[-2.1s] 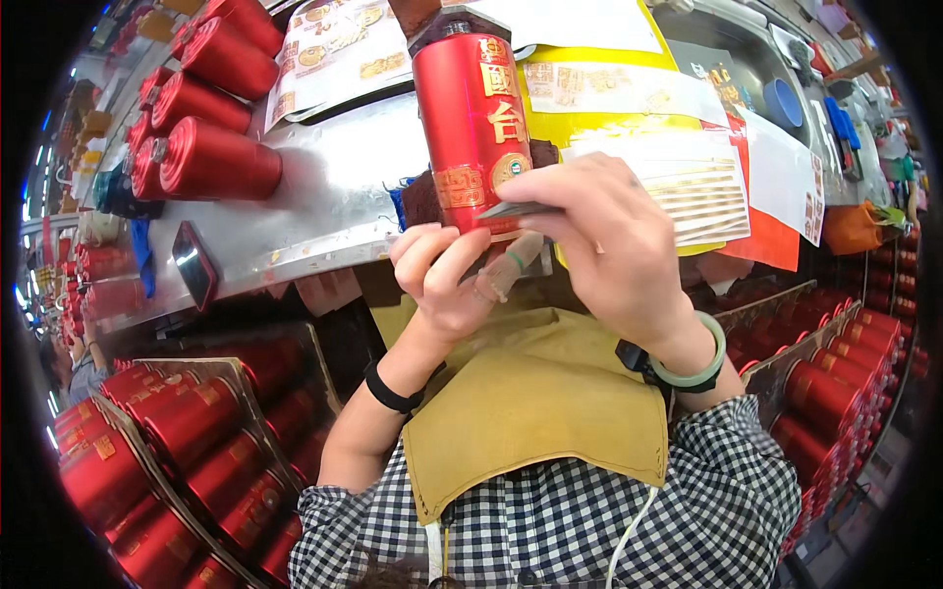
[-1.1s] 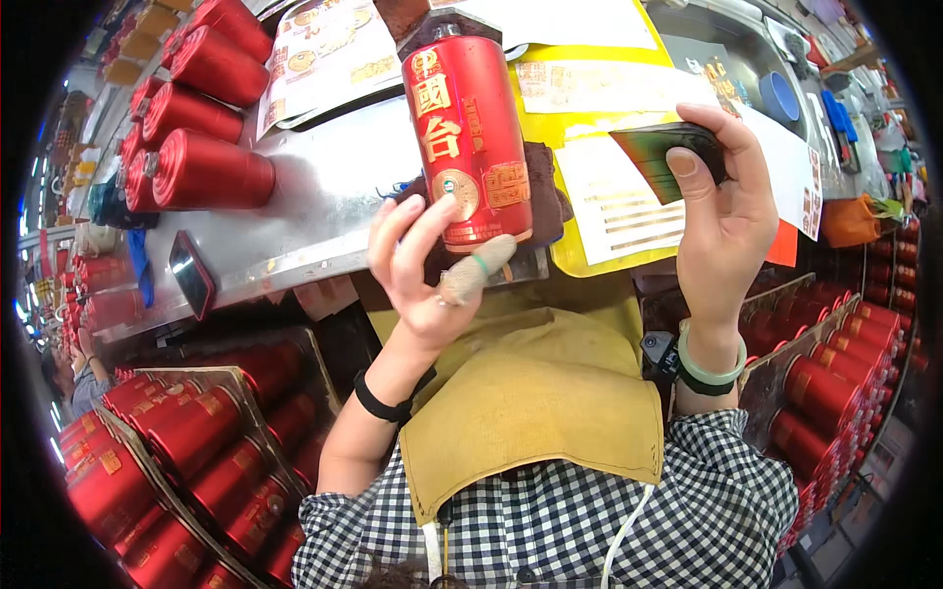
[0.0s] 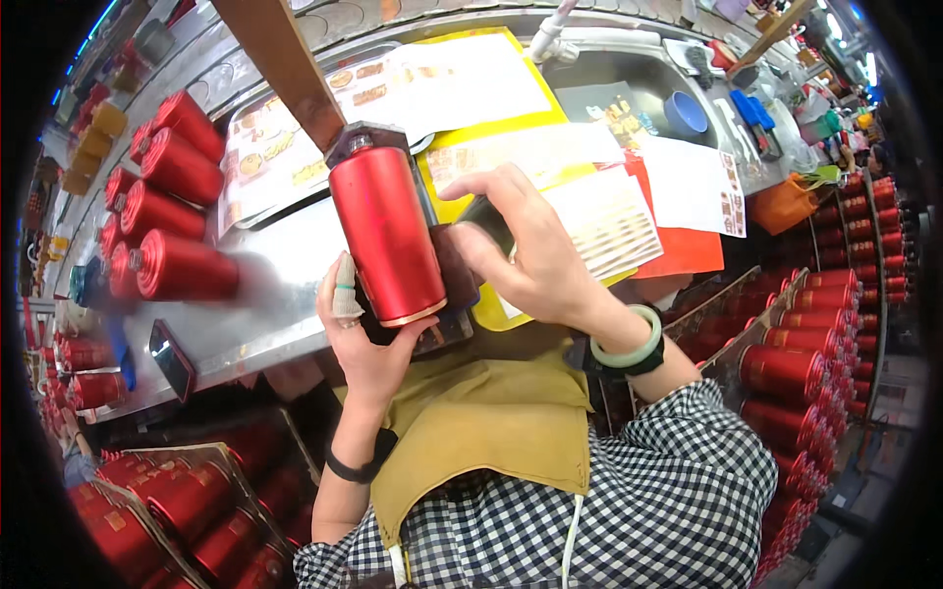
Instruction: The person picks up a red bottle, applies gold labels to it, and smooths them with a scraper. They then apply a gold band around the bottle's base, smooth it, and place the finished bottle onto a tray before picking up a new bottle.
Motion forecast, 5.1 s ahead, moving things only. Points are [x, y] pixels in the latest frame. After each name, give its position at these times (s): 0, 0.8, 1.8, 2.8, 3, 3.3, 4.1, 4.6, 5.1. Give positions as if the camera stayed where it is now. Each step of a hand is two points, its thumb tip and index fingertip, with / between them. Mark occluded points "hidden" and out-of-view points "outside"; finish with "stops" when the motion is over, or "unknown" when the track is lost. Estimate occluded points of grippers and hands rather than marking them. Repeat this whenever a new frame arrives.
dark scraper: [483, 224] hidden hidden [431, 174] [430, 175] [443, 184] [448, 196] stops
left hand: [424, 309]/[351, 255] [425, 305]/[355, 250] [394, 259]/[338, 202] [402, 237]/[365, 203] [399, 235]/[363, 202] [339, 220]/[355, 196] [365, 228]/[350, 196] [376, 233]/[349, 197] [362, 219]/[351, 195]
right hand: [455, 226]/[456, 193] [581, 113]/[590, 112] [402, 210]/[367, 205] [373, 193]/[406, 176] [372, 196]/[406, 180] [384, 181]/[408, 176] [388, 201]/[413, 183] stops

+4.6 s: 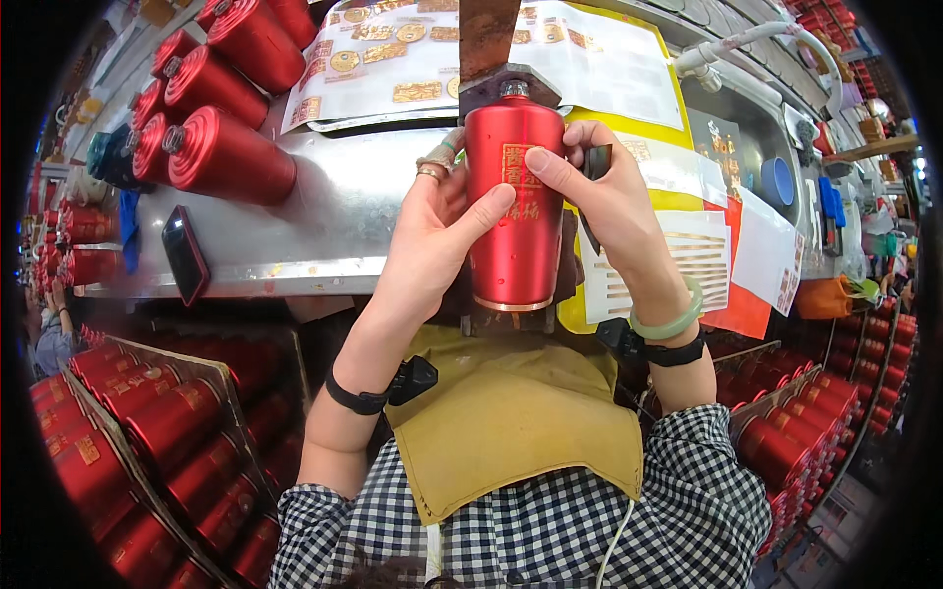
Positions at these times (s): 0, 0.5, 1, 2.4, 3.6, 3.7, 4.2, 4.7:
dark scraper: [594, 180] [595, 179] [595, 198] [604, 190] [608, 192] [588, 198] [588, 199] hidden
left hand: [511, 191]/[472, 133] [500, 169]/[473, 130] [504, 156]/[471, 118] [479, 165]/[470, 134] [510, 184]/[461, 111] [513, 180]/[468, 113] [505, 161]/[474, 112] [390, 117]/[426, 105]
right hand: [531, 158]/[554, 146] [529, 160]/[556, 145] [526, 204]/[559, 160] [554, 159]/[559, 160] [540, 201]/[574, 163] [529, 206]/[559, 180] [533, 203]/[564, 185] [546, 114]/[511, 90]

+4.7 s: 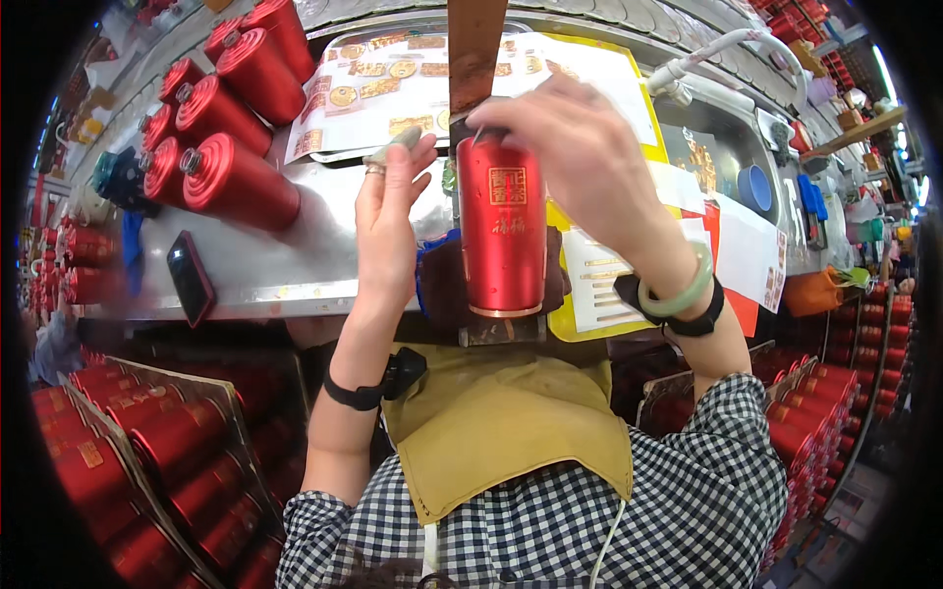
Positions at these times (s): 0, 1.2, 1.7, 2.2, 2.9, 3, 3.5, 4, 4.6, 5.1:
red bottle: [502, 221] [497, 220] [550, 291] [713, 414] [714, 514] [716, 514] hidden hidden hidden hidden
red bottle: [242, 186] [242, 186] [242, 186] [242, 186] [334, 136] [330, 137] [317, 157] [492, 207] [486, 176] [471, 175]
dark scraper: hidden hidden [621, 181] [740, 462] [730, 534] [732, 534] [769, 382] hidden hidden hidden
left hand: [390, 147]/[419, 136] [411, 185]/[439, 181] [538, 300]/[527, 230] [604, 267]/[624, 170] [394, 87]/[357, 69] [389, 91]/[352, 76] [295, 141]/[296, 128] [475, 139]/[486, 156] [482, 222]/[441, 137] [477, 263]/[452, 158]
right hand: [526, 139]/[495, 120] [552, 135]/[527, 118] [589, 180]/[611, 166] [743, 436]/[745, 437] [737, 528]/[731, 532] [739, 527]/[732, 532] [765, 349]/[768, 356] [497, 212]/[538, 153] [632, 197]/[618, 176] [649, 218]/[644, 198]

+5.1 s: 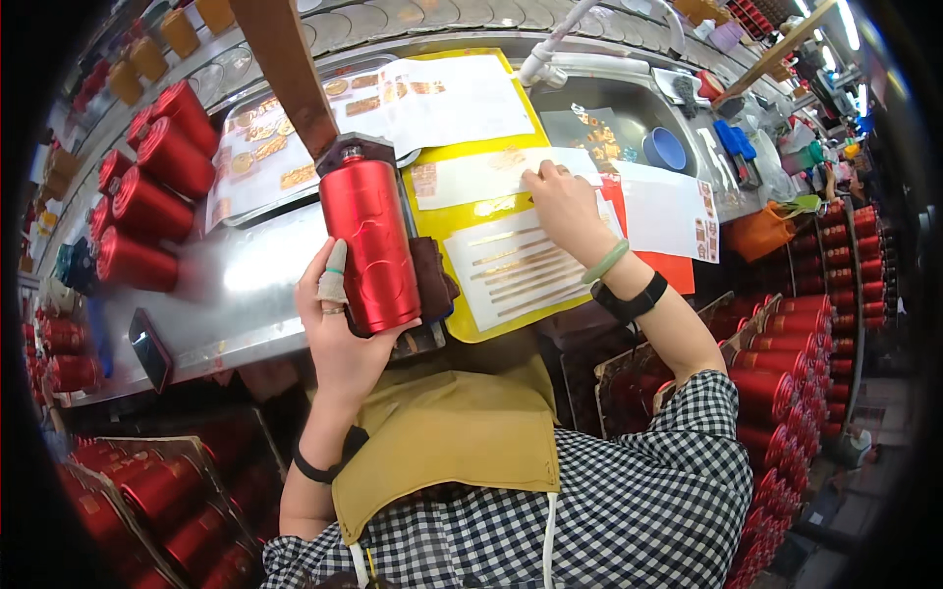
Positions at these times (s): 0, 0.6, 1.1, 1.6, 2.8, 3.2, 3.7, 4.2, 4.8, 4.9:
red bottle: [370, 244] [348, 249] [345, 264] [352, 249] [346, 239] stops
dark scraper: hidden hidden hidden hidden [481, 151] [455, 207] [443, 225] [475, 160] [410, 192] [411, 191]
gold large-character label: hidden hidden hidden hidden [404, 195] [373, 216] [355, 223] [399, 169] [358, 200] [359, 202]
left hand: [406, 315]/[344, 243] [383, 316]/[318, 239] [388, 325]/[319, 250] [392, 317]/[324, 240] [385, 249]/[373, 209] [354, 219]/[334, 180] [330, 227]/[302, 183] [317, 235]/[284, 195] [360, 229]/[333, 188] [368, 236]/[332, 187]
right hand: [549, 201]/[536, 185] [601, 115]/[609, 115] [587, 107]/[591, 107] [589, 86]/[588, 85] [428, 152]/[420, 157] [395, 182]/[387, 148] [385, 227]/[377, 191] [412, 162]/[408, 143] [367, 207]/[359, 171] [371, 205]/[358, 170]

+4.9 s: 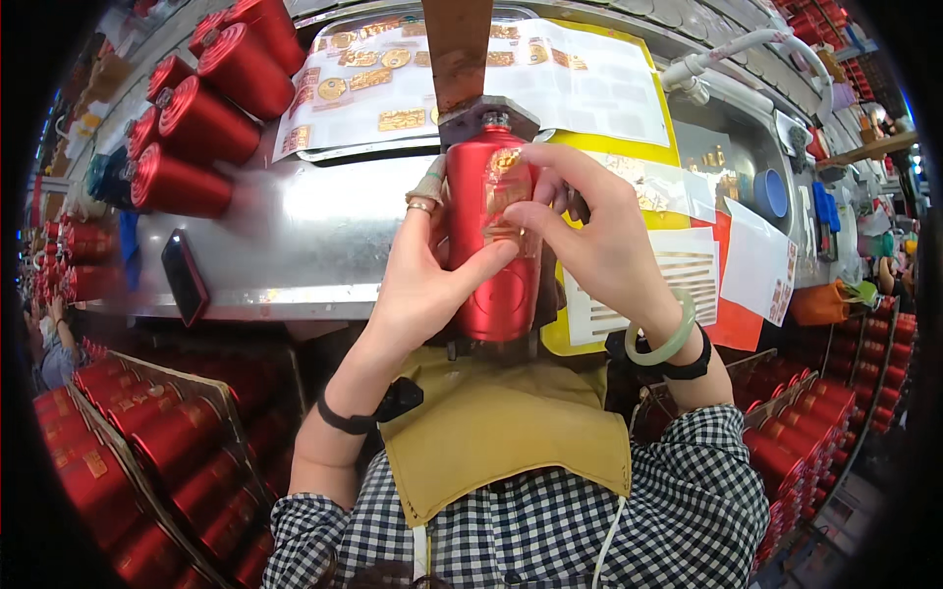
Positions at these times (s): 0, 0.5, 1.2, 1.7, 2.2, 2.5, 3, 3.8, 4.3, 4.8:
dark scraper: [576, 206] [572, 167] [688, 160] [673, 168] [643, 184] [574, 189] [567, 177] [566, 171] [568, 167] [573, 215]
gold large-character label: [507, 196] [504, 199] [648, 137] [617, 159] [555, 205] [506, 217] [502, 206] stops
left hand: [513, 241]/[466, 163] [526, 229]/[473, 163] [523, 253]/[457, 160] [501, 179]/[454, 129] [442, 197]/[455, 154] [516, 249]/[462, 167] [508, 244]/[460, 157] [511, 234]/[460, 162] [513, 236]/[455, 160] [480, 186]/[451, 137]
right hand: [524, 206]/[517, 160] [512, 167]/[511, 156] [665, 109]/[658, 104] [692, 166]/[697, 163] [575, 185]/[569, 170] [518, 191]/[515, 176] [506, 178]/[503, 164] [504, 171]/[503, 159] [508, 166]/[504, 154] [515, 185]/[525, 150]

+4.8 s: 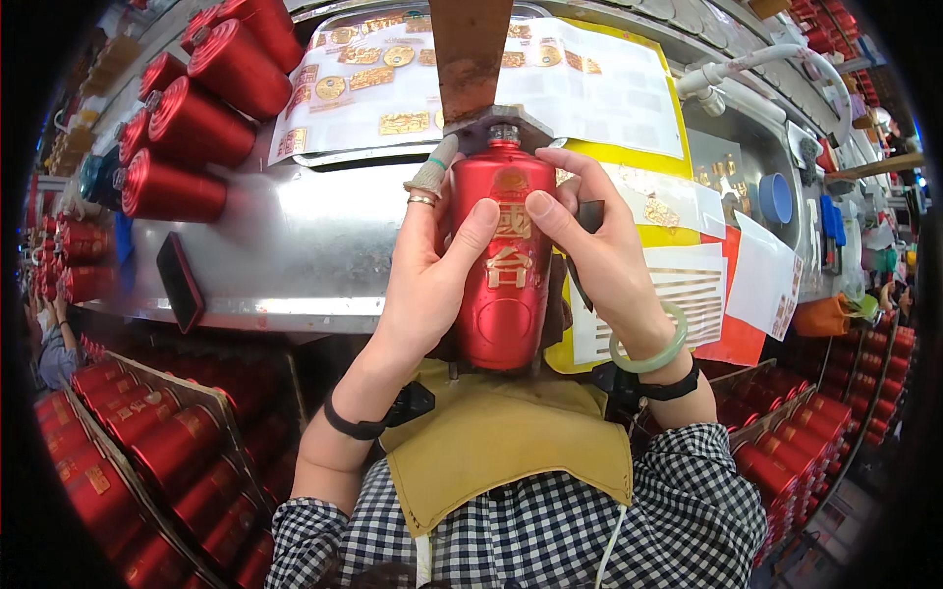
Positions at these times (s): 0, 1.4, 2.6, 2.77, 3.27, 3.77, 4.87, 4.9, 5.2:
dark scraper: [586, 236] [602, 275] [604, 274] [599, 273] [622, 183] [600, 147] [623, 163] [626, 174] [580, 239]
left hand: [489, 204]/[458, 145] [468, 214]/[459, 171] [505, 248]/[458, 173] [519, 259]/[466, 174] [523, 260]/[470, 172] [539, 221]/[480, 155] [518, 244]/[481, 168] [515, 245]/[479, 169] [501, 252]/[456, 167]
right hand: [527, 203]/[537, 162] [571, 229]/[559, 186] [560, 250]/[557, 184] [559, 236]/[554, 187] [629, 196]/[624, 145] [615, 151]/[608, 96] [612, 179]/[616, 119] [605, 187]/[618, 122] [531, 240]/[544, 182]

